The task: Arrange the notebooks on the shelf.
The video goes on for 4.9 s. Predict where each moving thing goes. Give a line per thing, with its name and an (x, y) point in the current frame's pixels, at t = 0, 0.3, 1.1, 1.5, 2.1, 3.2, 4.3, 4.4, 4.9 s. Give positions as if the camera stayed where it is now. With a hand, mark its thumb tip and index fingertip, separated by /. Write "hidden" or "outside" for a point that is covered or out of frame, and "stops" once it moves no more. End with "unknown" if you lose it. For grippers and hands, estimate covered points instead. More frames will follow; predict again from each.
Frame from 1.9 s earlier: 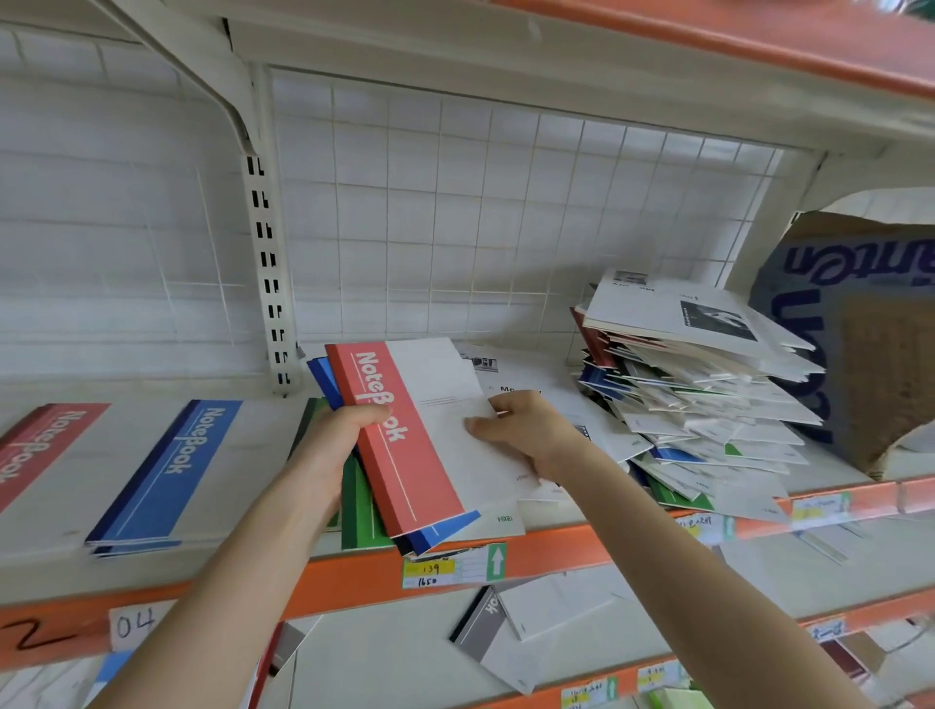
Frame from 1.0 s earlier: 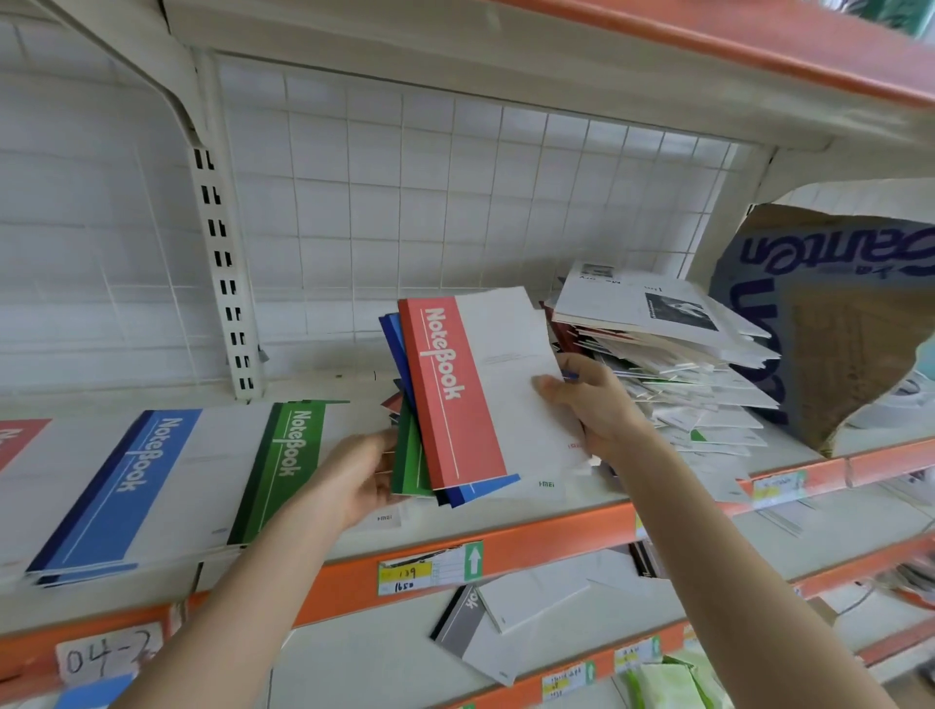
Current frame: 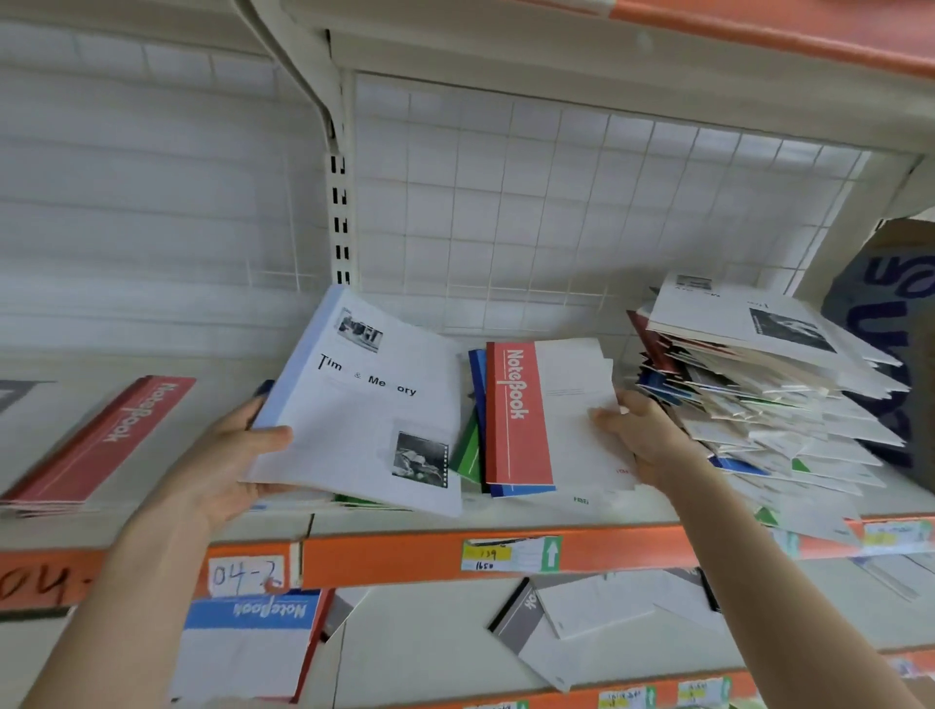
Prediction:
red and white notebook: (555, 414) (441, 423) hidden hidden outside outside outside outside outside
blue and white notebook: (538, 427) (458, 498) hidden hidden outside outside outside outside outside
green and white notebook: (470, 450) hidden hidden hidden hidden outside outside outside outside
Time & Memory notebook with pale blue spine: (368, 402) (279, 392) (218, 398) (31, 407) outside outside outside stops
left hand: (296, 433)/(304, 393) (189, 445)/(207, 431) (127, 468)/(125, 411) outside outside outside outside outside outside
right hand: (591, 414)/(588, 407) (505, 410)/(496, 397) (337, 379)/(315, 388) (199, 395)/(163, 387) (12, 398)/outside outside (204, 423)/(217, 402) (238, 425)/(270, 397) (159, 427)/(196, 418)

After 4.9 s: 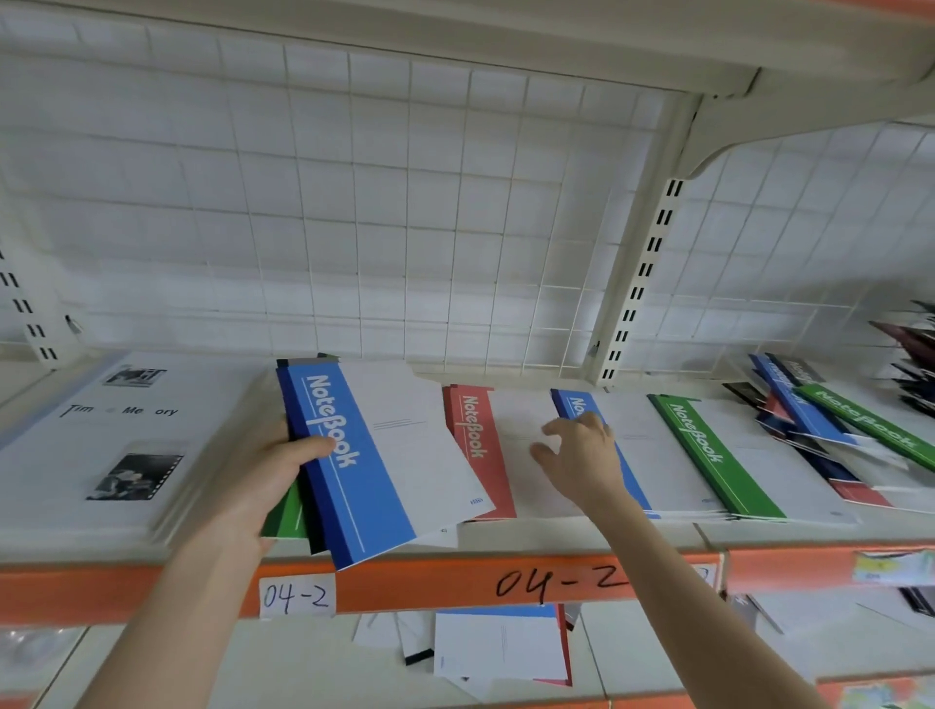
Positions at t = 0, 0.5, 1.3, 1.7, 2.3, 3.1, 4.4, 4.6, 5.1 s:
blue and white notebook: (383, 458) (529, 436) (643, 455) stops
gray and white notebook: hidden (470, 442) (558, 435) (561, 445) (384, 455) (374, 455) (436, 443) (436, 443) hidden
green and white notebook: (289, 512) (454, 488) (538, 477) (518, 508) (518, 448) (553, 464) (798, 452) (833, 467) (833, 467)
green and white notebook: (884, 421) (884, 421) (884, 421) (884, 421) (884, 421) (884, 421) (884, 421) (884, 421) (922, 426)
left hand: (337, 443)/(341, 429) (464, 414)/(462, 391) (518, 438)/(516, 397) (522, 428)/(491, 380) (338, 441)/(332, 420) (429, 477)/(409, 442) (645, 492)/(625, 462) (669, 477)/(645, 450) (740, 498)/(726, 470)
right hand: (534, 440)/(544, 431) (589, 449)/(597, 455) (664, 441)/(677, 418) (587, 408)/(573, 424) (536, 414)/(526, 420) (585, 450)/(580, 443) (721, 462)/(718, 443) (791, 437)/(785, 425) outside/(896, 436)

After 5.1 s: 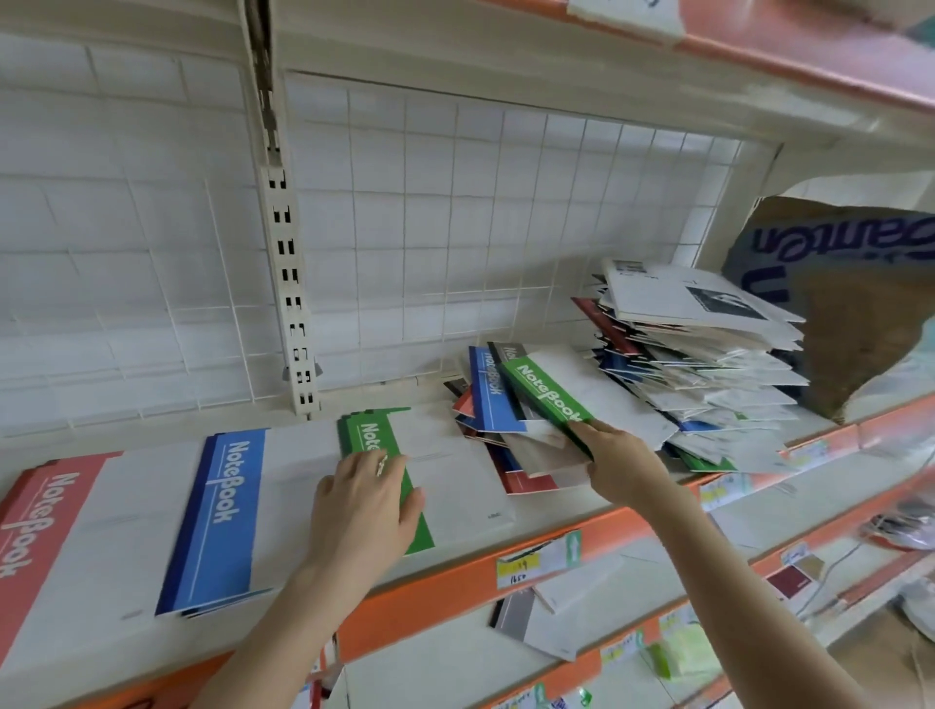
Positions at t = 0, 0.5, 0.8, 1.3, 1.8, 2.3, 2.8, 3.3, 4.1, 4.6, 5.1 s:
green and white notebook: (587, 398) (480, 420) (422, 445) (402, 460) (406, 468) (393, 539) (395, 544) hidden hidden hidden hidden
gray and white notebook: (526, 373) (526, 373) (526, 373) (547, 393) (558, 397) (382, 463) (372, 478) (283, 450) (292, 442) (277, 435) (285, 432)
blue and white notebook: (501, 395) (501, 395) (501, 395) (501, 395) (501, 395) (501, 395) (516, 398) (401, 485) (407, 559) (396, 564) (402, 556)
red and white notebook: hidden hidden hidden hidden (528, 364) (528, 364) (528, 364) (526, 402) (412, 482) (401, 478) (408, 474)
left hand: (405, 523)/(391, 494) (488, 429)/(494, 448) (414, 449)/(412, 431) (381, 464)/(380, 443) (387, 466)/(389, 446) (376, 465)/(379, 458) (356, 476)/(352, 471) (376, 480)/(367, 469) (380, 461)/(374, 461) (363, 458)/(356, 453) (369, 451)/(368, 460)
right hand: (592, 454)/(566, 412) (529, 509)/(496, 475) (476, 435)/(468, 418) (488, 431)/(503, 403) (517, 414)/(526, 408) (428, 507)/(417, 491) (514, 426)/(500, 415) (495, 446)/(482, 431) (470, 519)/(457, 511) (532, 421)/(535, 410) (562, 412)/(543, 396)

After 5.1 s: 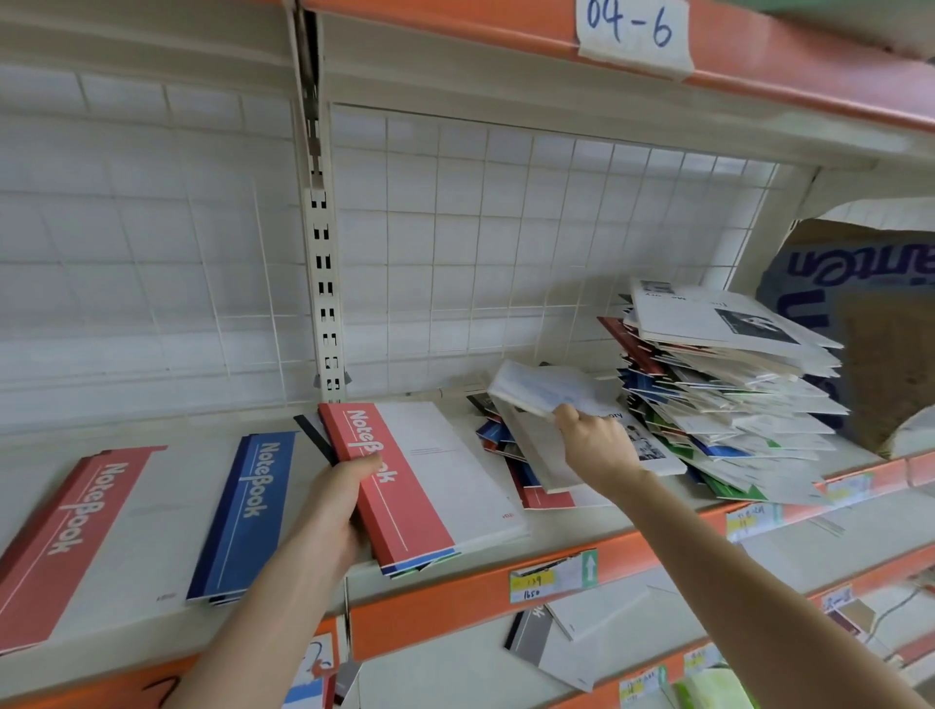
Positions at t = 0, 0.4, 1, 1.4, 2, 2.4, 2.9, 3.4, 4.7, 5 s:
gray and white notebook: (313, 436) (323, 449) (261, 439) (213, 451) outside outside outside outside outside outside
blue and white notebook: (416, 563) (428, 558) (274, 456) (214, 472) outside outside hidden hidden hidden hidden
red and white notebook: (424, 478) (382, 494) (340, 491) (307, 505) (30, 564) outside outside outside outside outside
Moment notebook with sailboat cover: (558, 392) (441, 474) (402, 457) (382, 477) (130, 519) outside outside outside outside outside
left hand: (390, 456)/(388, 465) (397, 450)/(404, 452) (348, 448)/(347, 443) (304, 454)/(305, 454) (53, 547)/(49, 525) outside outside outside outside outside
right hand: (582, 429)/(563, 413) (502, 488)/(484, 490) (488, 483)/(489, 496) (474, 484)/(472, 482) (260, 499)/(256, 493) (53, 565)/(34, 556) outside outside outside outside

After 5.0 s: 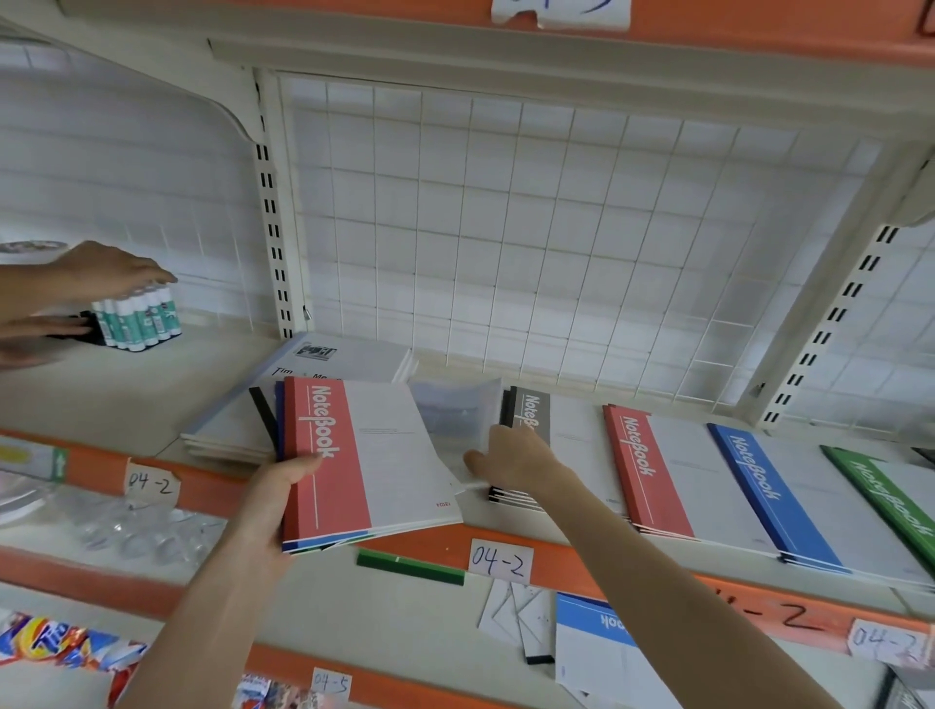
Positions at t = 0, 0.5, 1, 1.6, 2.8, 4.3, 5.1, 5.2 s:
green and white notebook: hidden hidden hidden (766, 528) (620, 497) outside (808, 493) (801, 493)
gray and white notebook: (266, 412) (287, 413) (394, 398) (603, 413) (534, 404) (781, 474) (567, 452) (562, 457)
blue and white notebook: (282, 417) (302, 417) (405, 410) (609, 437) (599, 455) hidden (796, 493) (796, 493)
red and white notebook: (370, 458) (385, 458) (481, 450) (679, 460) (637, 473) stops
left hand: (335, 450)/(338, 452) (353, 450)/(359, 452) (454, 462)/(448, 447) (665, 447)/(644, 430) (580, 454)/(566, 429) (785, 479)/(732, 427) (544, 453)/(528, 426) (542, 461)/(522, 443)
right hand: (472, 449)/(492, 461) (495, 446)/(506, 451) (551, 440)/(539, 460) (743, 483)/(764, 469) (723, 449)/(706, 462) (845, 490)/(856, 509) (755, 495)/(749, 484) (762, 499)/(757, 490)

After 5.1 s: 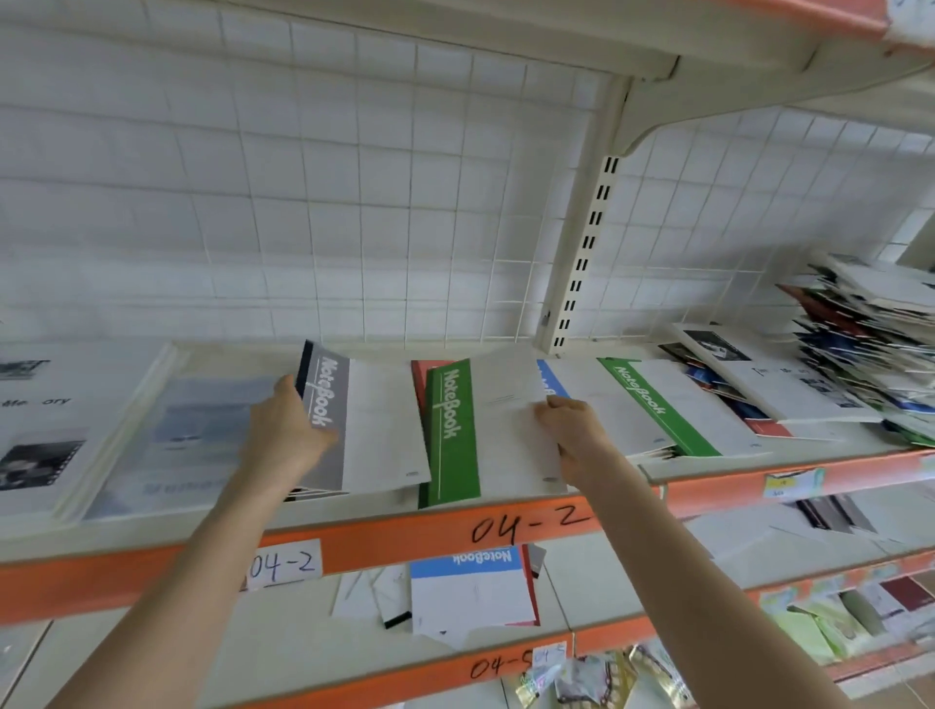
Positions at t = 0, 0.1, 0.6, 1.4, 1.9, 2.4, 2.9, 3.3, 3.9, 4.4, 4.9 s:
green and white notebook: (494, 427) (488, 428) (535, 423) (779, 386) (842, 429) stops
gray and white notebook: (362, 421) (358, 428) (363, 425) (412, 401) stops
white Time & Memory notebook: (771, 373) (771, 373) (771, 373) (771, 373) (774, 374) (755, 386) (696, 387) (687, 370) (667, 391) (668, 394) (682, 408)
green and white notebook: hidden hidden hidden hidden hidden (841, 352) (841, 352) (841, 352) (775, 354) (779, 354) (739, 390)
left hand: (332, 429)/(311, 404) (332, 438)/(310, 424) (409, 447)/(393, 426) (640, 409)/(616, 383) (678, 407)/(646, 388) (737, 365)/(746, 385) (711, 389)/(693, 356) (693, 395)/(672, 354) (652, 412)/(637, 360) (655, 404)/(644, 372) (668, 409)/(655, 378)
right hand: (533, 418)/(523, 411) (538, 420)/(530, 415) (582, 423)/(576, 423) (716, 399)/(722, 389) (755, 403)/(741, 391) (784, 389)/(763, 393) (786, 388)/(779, 404) (759, 379)/(758, 386) (737, 367)/(742, 372) (765, 377)/(752, 369) (754, 360)/(737, 359)

